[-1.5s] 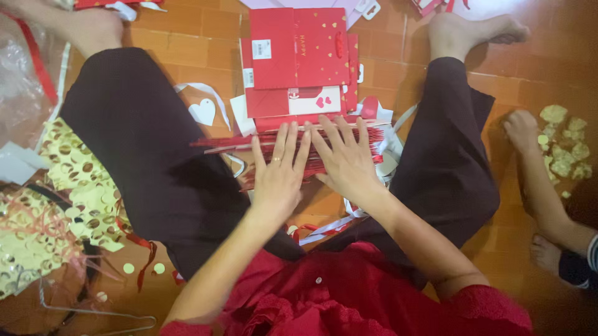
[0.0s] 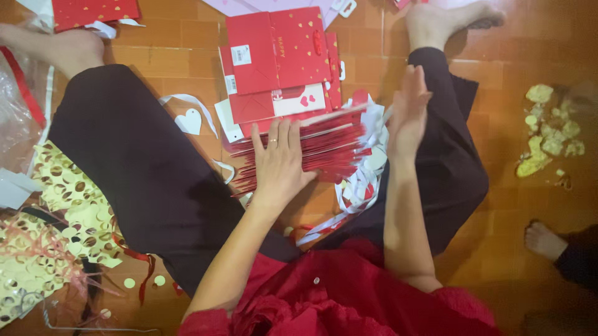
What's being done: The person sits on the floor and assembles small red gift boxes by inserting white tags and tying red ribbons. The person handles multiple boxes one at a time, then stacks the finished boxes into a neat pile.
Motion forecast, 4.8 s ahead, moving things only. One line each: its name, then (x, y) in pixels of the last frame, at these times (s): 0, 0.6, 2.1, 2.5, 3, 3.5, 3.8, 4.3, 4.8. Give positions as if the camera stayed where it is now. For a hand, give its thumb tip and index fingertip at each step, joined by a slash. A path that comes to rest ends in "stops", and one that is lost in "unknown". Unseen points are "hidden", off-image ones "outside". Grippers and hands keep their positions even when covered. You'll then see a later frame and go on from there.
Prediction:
thick stack of folded red gift bags: (299, 152) (295, 151) (311, 169) (308, 167) (299, 154) (298, 153) (298, 150) (302, 149) (304, 147)
small pile of red heart-print gift bags: (280, 65) (280, 65) (292, 91) (287, 131) hidden hidden hidden hidden hidden
left hand: (316, 174)/(294, 121) (316, 177)/(296, 113) (337, 184)/(326, 138) (338, 179)/(322, 119) (330, 178)/(303, 115) (308, 166)/(305, 109) (308, 149)/(307, 142) (312, 155)/(312, 135) (221, 128)/(235, 103)
right hand: (417, 93)/(407, 67) (390, 117)/(368, 85) (296, 79)/(298, 54) (322, 147)/(309, 126) (429, 103)/(402, 71) (365, 99)/(361, 67) (326, 168)/(321, 124) (327, 162)/(315, 122) (315, 175)/(307, 117)

